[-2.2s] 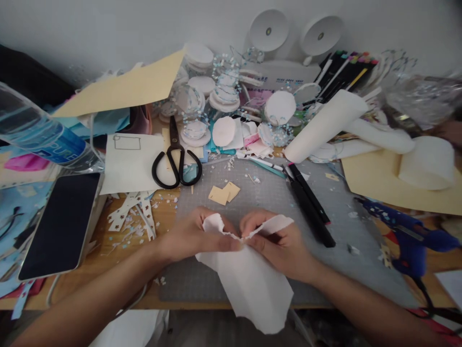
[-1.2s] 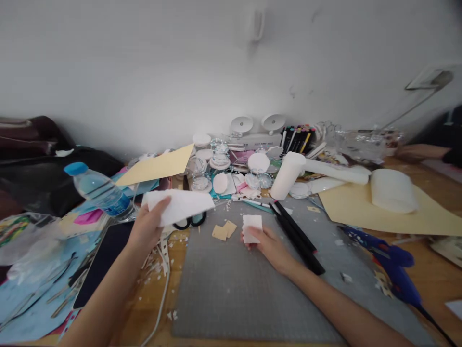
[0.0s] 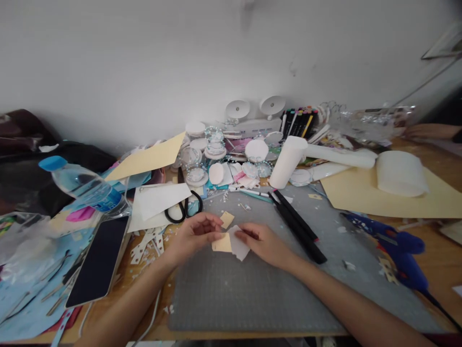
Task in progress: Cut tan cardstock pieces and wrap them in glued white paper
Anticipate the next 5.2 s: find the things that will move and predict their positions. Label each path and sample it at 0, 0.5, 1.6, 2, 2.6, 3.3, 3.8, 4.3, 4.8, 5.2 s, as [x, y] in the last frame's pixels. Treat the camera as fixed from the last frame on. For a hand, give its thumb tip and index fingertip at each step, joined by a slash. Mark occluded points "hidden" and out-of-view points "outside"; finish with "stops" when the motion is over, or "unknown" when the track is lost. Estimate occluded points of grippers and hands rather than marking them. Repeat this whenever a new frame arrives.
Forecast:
small white paper piece: [239, 243] [234, 252] [234, 233] [231, 243] [231, 244] [232, 246] stops
tan cardstock piece: [222, 243] [225, 244] [221, 237] [231, 242] [232, 246] stops
left hand: [224, 234]/[221, 226] [230, 250]/[227, 241] [223, 242]/[231, 261] [231, 246]/[225, 265] [229, 244]/[223, 250] [230, 246]/[227, 247] [228, 240]/[229, 245] stops
right hand: [235, 233]/[241, 246] [227, 244]/[226, 249] [236, 227]/[239, 232] [233, 238]/[233, 242] [234, 237]/[236, 236] [231, 239]/[245, 244] [231, 239]/[245, 245] [232, 240]/[234, 239] stops

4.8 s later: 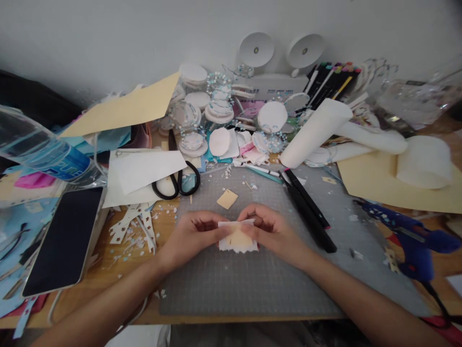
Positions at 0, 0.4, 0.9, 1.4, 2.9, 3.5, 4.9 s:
small white paper piece: [238, 236] [237, 237] [236, 236] [236, 236] [235, 278] [238, 246] [236, 252]
tan cardstock piece: [238, 237] [237, 237] [236, 237] [236, 236] [235, 276] [238, 248] [237, 253]
left hand: [233, 228]/[233, 230] [233, 228]/[232, 231] [233, 231]/[237, 221] [232, 228]/[235, 224] [238, 259]/[226, 266] [227, 245]/[225, 256] [231, 244]/[219, 262]
right hand: [241, 225]/[240, 225] [241, 227]/[239, 225] [241, 226]/[239, 226] [242, 227]/[240, 227] [243, 266]/[243, 261] [234, 234]/[238, 237] [234, 234]/[235, 234]

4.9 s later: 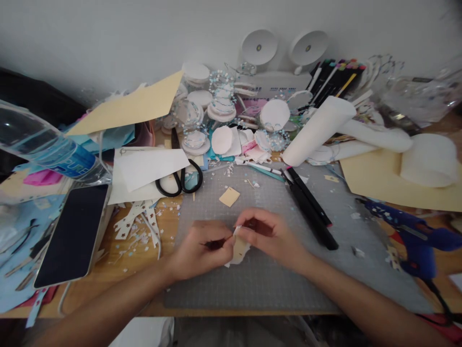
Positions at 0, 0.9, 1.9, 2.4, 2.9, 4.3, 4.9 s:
small white paper piece: [238, 248] [234, 250] [231, 239] [233, 239] [233, 243] [240, 245] [239, 243]
tan cardstock piece: [239, 249] [236, 249] [234, 241] [233, 242] [234, 245] [240, 247] [239, 245]
left hand: [233, 240]/[221, 257] [234, 238]/[221, 258] [233, 223]/[227, 243] [229, 225]/[224, 245] [230, 229]/[218, 250] [237, 238]/[230, 252] [237, 231]/[231, 244]
right hand: [237, 230]/[238, 230] [245, 242]/[232, 236] [241, 235]/[230, 226] [246, 231]/[243, 224] [248, 237]/[243, 239] [243, 235]/[252, 245] [241, 229]/[245, 231]

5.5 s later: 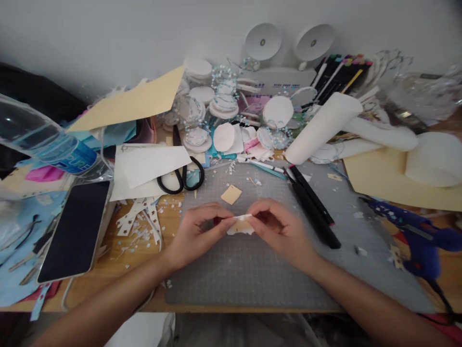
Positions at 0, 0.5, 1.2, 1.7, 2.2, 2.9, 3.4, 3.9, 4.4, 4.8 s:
small white paper piece: [241, 225] [244, 223] [240, 227] [241, 236] [245, 233] [248, 262] [240, 245] [238, 227] [238, 224] [238, 223]
tan cardstock piece: [242, 226] [245, 226] [241, 225] [243, 234] [245, 231] [248, 259] [242, 246] [239, 229] [239, 226] [239, 224]
left hand: [235, 221]/[237, 227] [237, 230]/[239, 215] [238, 234]/[239, 209] [239, 248]/[238, 225] [228, 237]/[232, 225] [231, 252]/[234, 252] [234, 231]/[241, 229] [234, 219]/[234, 222] [232, 218]/[234, 217] [234, 221]/[234, 213]
right hand: [249, 219]/[251, 221] [251, 215]/[258, 219] [250, 223]/[254, 224] [250, 226]/[247, 222] [252, 225]/[252, 222] [251, 244]/[247, 242] [246, 236]/[249, 228] [241, 221]/[241, 219] [240, 218]/[243, 217] [241, 216]/[242, 216]

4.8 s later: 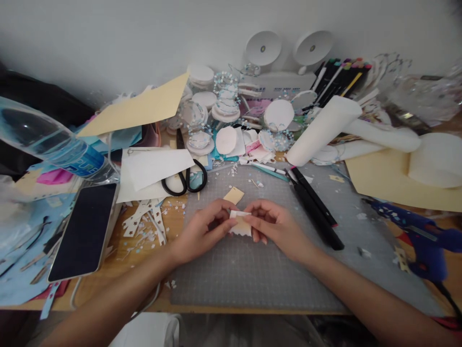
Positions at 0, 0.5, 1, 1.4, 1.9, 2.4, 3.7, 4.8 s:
small white paper piece: [240, 224] [241, 226] [244, 228] [242, 227] [241, 223] [243, 222] [249, 238] [238, 216]
left hand: [237, 221]/[237, 213] [239, 220]/[236, 216] [243, 226]/[240, 227] [241, 221]/[238, 223] [240, 220]/[239, 222] [242, 228]/[240, 217] [242, 233]/[240, 238] [233, 216]/[231, 205]
right hand: [244, 216]/[245, 217] [245, 221]/[248, 221] [248, 221]/[253, 216] [245, 224]/[249, 219] [243, 226]/[249, 219] [246, 223]/[251, 217] [257, 233]/[256, 242] [247, 217]/[249, 217]

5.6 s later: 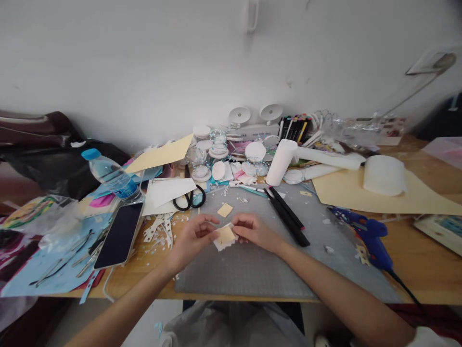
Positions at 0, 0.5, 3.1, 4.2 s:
small white paper piece: [224, 240] [227, 243] hidden [214, 227]
tan cardstock piece: [226, 234] [229, 231] [266, 246] [266, 246]
blue hot glue gun: [368, 231] [368, 231] [383, 225] [273, 238]
left hand: [222, 232]/[218, 224] [223, 233]/[220, 227] [244, 222]/[251, 223] unknown
right hand: [229, 229]/[233, 233] [228, 222]/[233, 224] [364, 242]/[366, 247] [265, 250]/[266, 246]

